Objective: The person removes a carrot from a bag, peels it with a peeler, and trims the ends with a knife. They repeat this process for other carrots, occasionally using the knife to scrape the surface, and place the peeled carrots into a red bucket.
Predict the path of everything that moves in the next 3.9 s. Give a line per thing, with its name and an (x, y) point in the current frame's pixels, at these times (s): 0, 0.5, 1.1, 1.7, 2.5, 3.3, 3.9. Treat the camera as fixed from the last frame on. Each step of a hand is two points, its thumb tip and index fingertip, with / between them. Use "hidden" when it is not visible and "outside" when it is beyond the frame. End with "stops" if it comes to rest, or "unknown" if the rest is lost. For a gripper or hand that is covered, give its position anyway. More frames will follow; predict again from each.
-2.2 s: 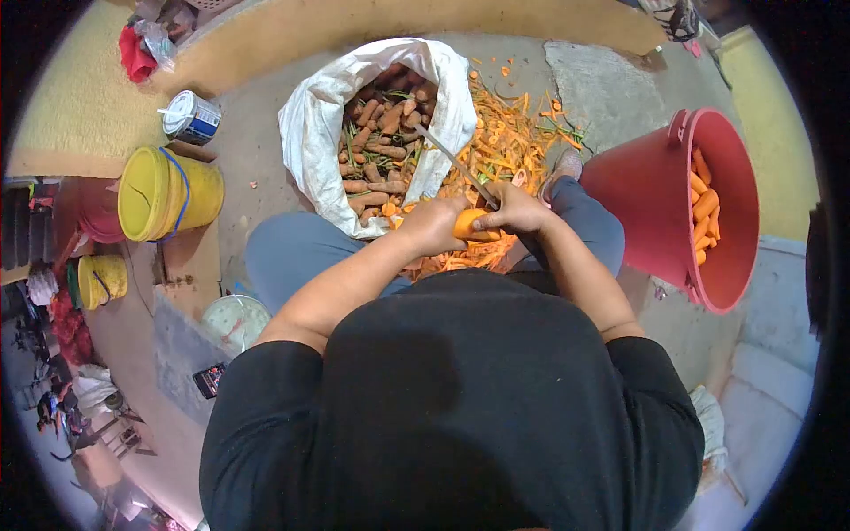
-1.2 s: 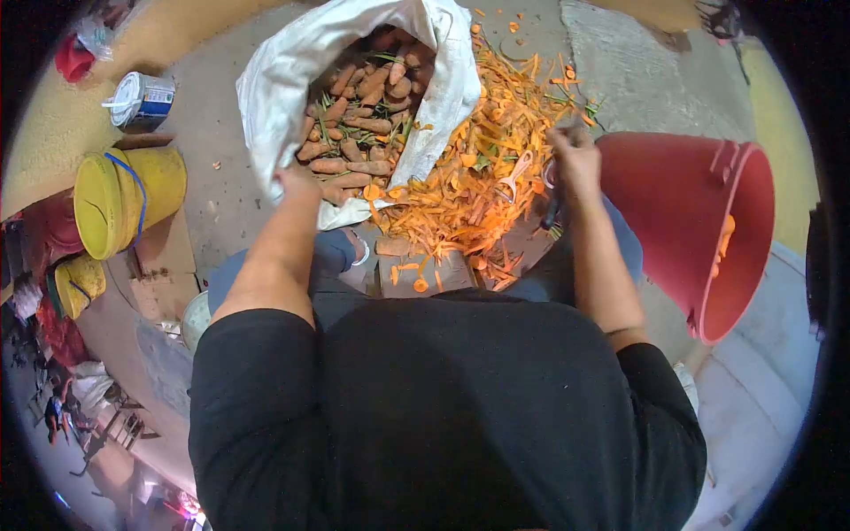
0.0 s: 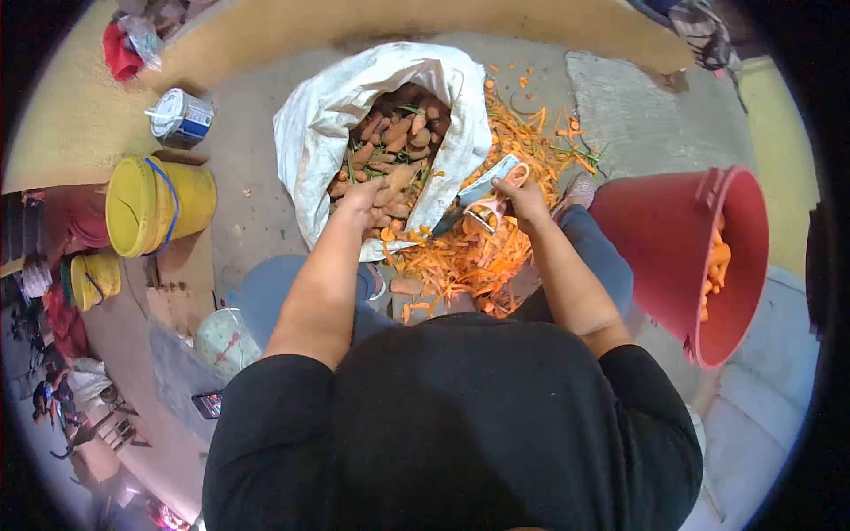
pink Y-shaped peeler: (498, 196) (605, 304) (573, 294) (535, 296) (520, 326) (555, 255) (527, 290)
medium thick carrot: (393, 185) (466, 307) (468, 311) stops
left hand: (383, 176)/(388, 185) (464, 289)/(494, 282) (473, 284)/(495, 293) (481, 287)/(501, 299) (475, 276)/(494, 284) (471, 281)/(493, 292) (477, 275)/(495, 296)
right hand: (496, 182)/(499, 185) (633, 273)/(630, 242) (589, 241)/(589, 235) (543, 238)/(551, 236) (522, 266)/(531, 254) (567, 207)/(573, 214) (540, 228)/(552, 235)

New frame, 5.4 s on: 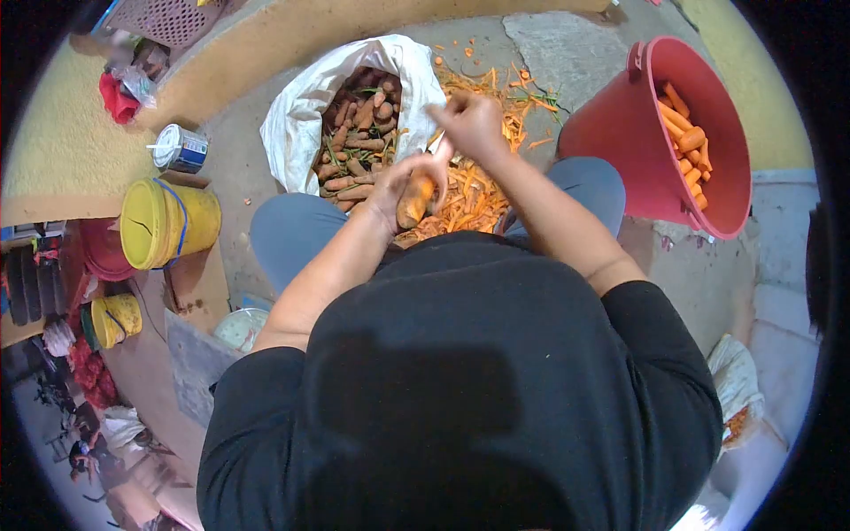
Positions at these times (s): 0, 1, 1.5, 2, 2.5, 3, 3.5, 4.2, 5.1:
pink Y-shaped peeler: (442, 155) (456, 146) (440, 171) (457, 129) (457, 131) (454, 148) (457, 124) (435, 153) (410, 138)
medium thick carrot: (416, 198) (420, 192) (418, 195) (417, 193) (419, 193) (420, 195) (416, 188) (413, 190) (394, 155)
left hand: (418, 149)/(436, 160) (418, 152)/(440, 166) (413, 150)/(434, 165) (418, 154)/(436, 169) (412, 151)/(435, 167) (414, 145)/(439, 160) (416, 150)/(435, 164) (407, 149)/(429, 157) (405, 143)/(406, 137)
right hand: (429, 107)/(453, 116) (449, 97)/(470, 110) (427, 121)/(447, 127) (459, 87)/(475, 98) (462, 86)/(479, 94) (441, 97)/(461, 108) (460, 78)/(477, 90) (418, 107)/(441, 114) (425, 134)/(424, 140)

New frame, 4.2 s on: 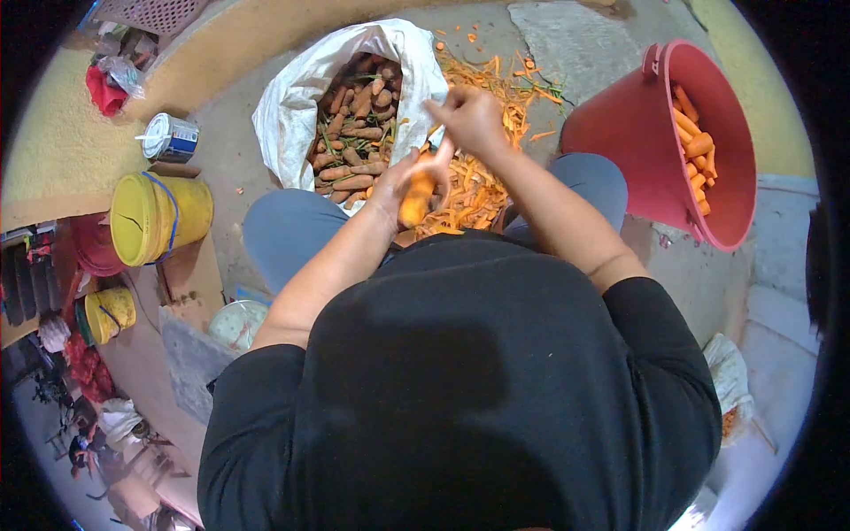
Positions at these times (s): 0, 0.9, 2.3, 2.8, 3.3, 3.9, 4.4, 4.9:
large knife with black handle: (445, 130) (445, 130) (475, 125) (436, 122) (427, 128) (423, 118) (426, 123) (416, 122)
pink Y-shaped peeler: (442, 157) (411, 132) (451, 129) (443, 162) (434, 194) (449, 197) (463, 200) (461, 198)
medium thick carrot: (417, 194) (395, 152) (420, 136) (434, 162) (431, 160) (417, 141) (422, 155) (417, 156)
left hand: (412, 149)/(434, 157) (408, 140)/(408, 132) (439, 155)/(435, 132) (441, 171)/(440, 150) (435, 185)/(435, 175) (430, 150)/(420, 139) (413, 114)/(449, 135) (407, 124)/(442, 138)
right hand: (426, 106)/(450, 114) (426, 127)/(425, 133) (459, 113)/(467, 114) (442, 179)/(458, 133) (429, 177)/(460, 159) (429, 143)/(452, 157) (426, 188)/(462, 143) (417, 182)/(455, 143)

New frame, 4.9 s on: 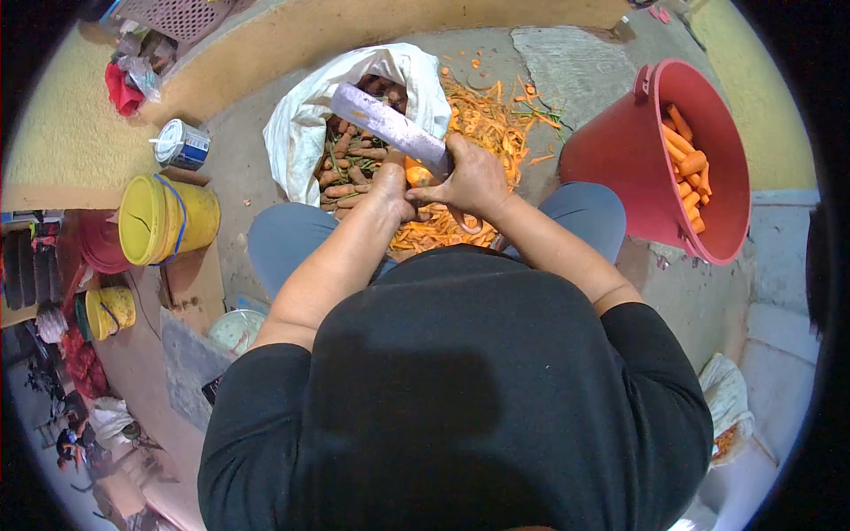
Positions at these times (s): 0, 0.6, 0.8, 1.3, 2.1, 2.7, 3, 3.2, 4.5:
large knife with black handle: (417, 142) (448, 128) (430, 135) (625, 107) (470, 149) (468, 160) stops
pink Y-shaped peeler: (456, 212) (445, 194) (442, 198) (416, 200) (439, 148) (453, 137) (453, 138) (460, 146) (432, 173)
medium thick carrot: (416, 173) (409, 168) (407, 163) (623, 60) hidden hidden hidden hidden hidden
long tapered carrot: hidden hidden hidden hidden hidden (368, 90) (345, 57) (354, 92) (413, 207)
left hand: (408, 142)/(440, 157) (399, 145)/(422, 157) (403, 145)/(419, 159) (414, 164)/(414, 188) (432, 113)/(426, 109) (361, 90)/(359, 87) (303, 43)/(312, 38) (336, 82)/(372, 80) (405, 167)/(430, 175)
right hand: (414, 195)/(451, 160) (433, 161)/(469, 150) (428, 180)/(455, 147) (635, 81)/(618, 78) (434, 126)/(430, 135) (441, 138)/(446, 140) (451, 141)/(451, 138) (462, 151)/(467, 151) (426, 112)/(443, 114)

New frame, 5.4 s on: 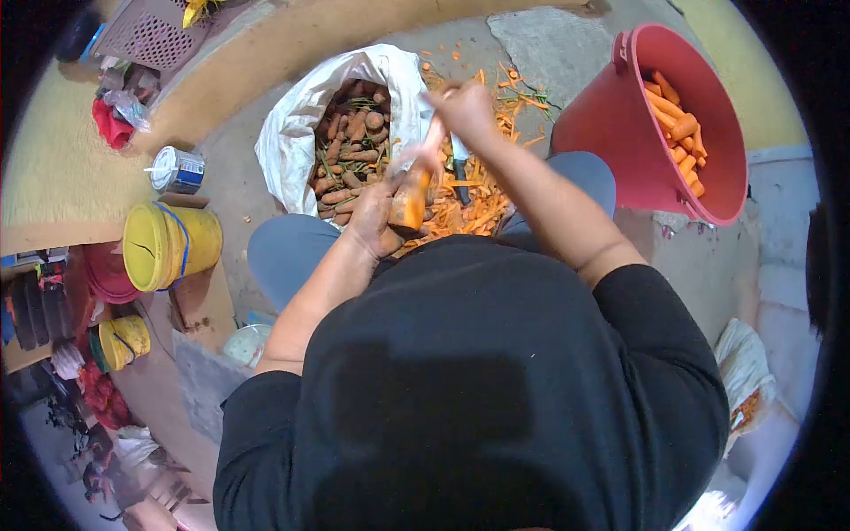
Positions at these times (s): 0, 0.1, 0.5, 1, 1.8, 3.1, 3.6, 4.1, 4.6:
pink Y-shaped peeler: (432, 146) (460, 103) (453, 111) (458, 104) (460, 107) (455, 113) (433, 153) (427, 183) (431, 149)
right hand: (424, 96)/(439, 99) (466, 61)/(481, 66) (458, 72)/(471, 80) (461, 65)/(473, 73) (466, 69)/(476, 76) (467, 68)/(477, 75) (426, 94)/(441, 99) (411, 125)/(428, 126) (427, 103)/(440, 106)

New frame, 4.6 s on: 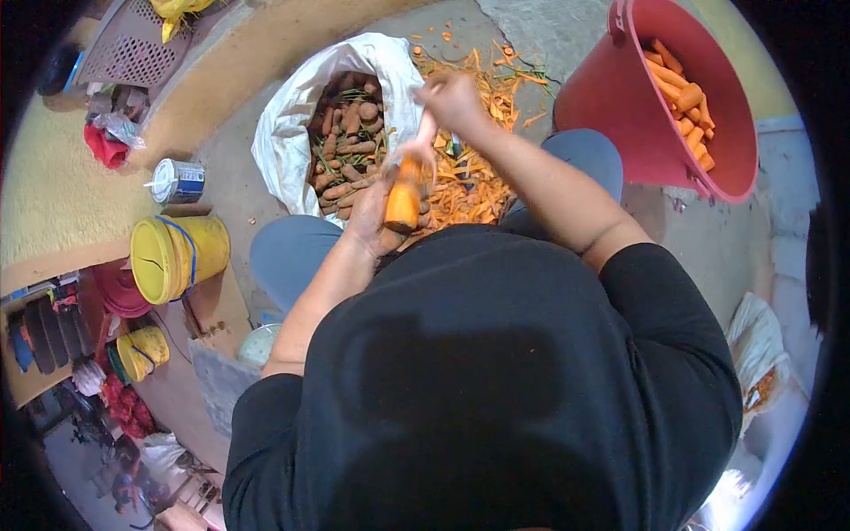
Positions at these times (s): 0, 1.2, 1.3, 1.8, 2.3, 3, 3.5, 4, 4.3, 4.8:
large knife with black handle: (454, 138) (454, 138) (454, 138) (452, 119) (453, 103) (400, 122) (415, 126) (378, 149) (375, 150) (373, 176)
pink Y-shaped peeler: (421, 141) (409, 104) (385, 129) (375, 139) (373, 129) (363, 149) (360, 156) hidden hidden hidden
long tapered carrot: (405, 194) (388, 158) (380, 146) (391, 145) (395, 139) (396, 171) (392, 169) (386, 182) (390, 182) hidden
left hand: (391, 165)/(418, 174) (372, 141)/(396, 140) (367, 131)/(385, 129) (395, 140)/(401, 144) (407, 146)/(405, 141) (404, 182)/(395, 156) (402, 180)/(383, 167) (372, 152)/(399, 149) (372, 151)/(401, 150) (374, 150)/(403, 155)
right hand: (411, 93)/(426, 95) (424, 80)/(434, 85) (399, 121)/(404, 126) (449, 144)/(463, 132) (461, 119)/(464, 123) (402, 161)/(431, 144) (407, 132)/(425, 159) (397, 208)/(423, 151) (395, 208)/(423, 150) (388, 205)/(414, 167)

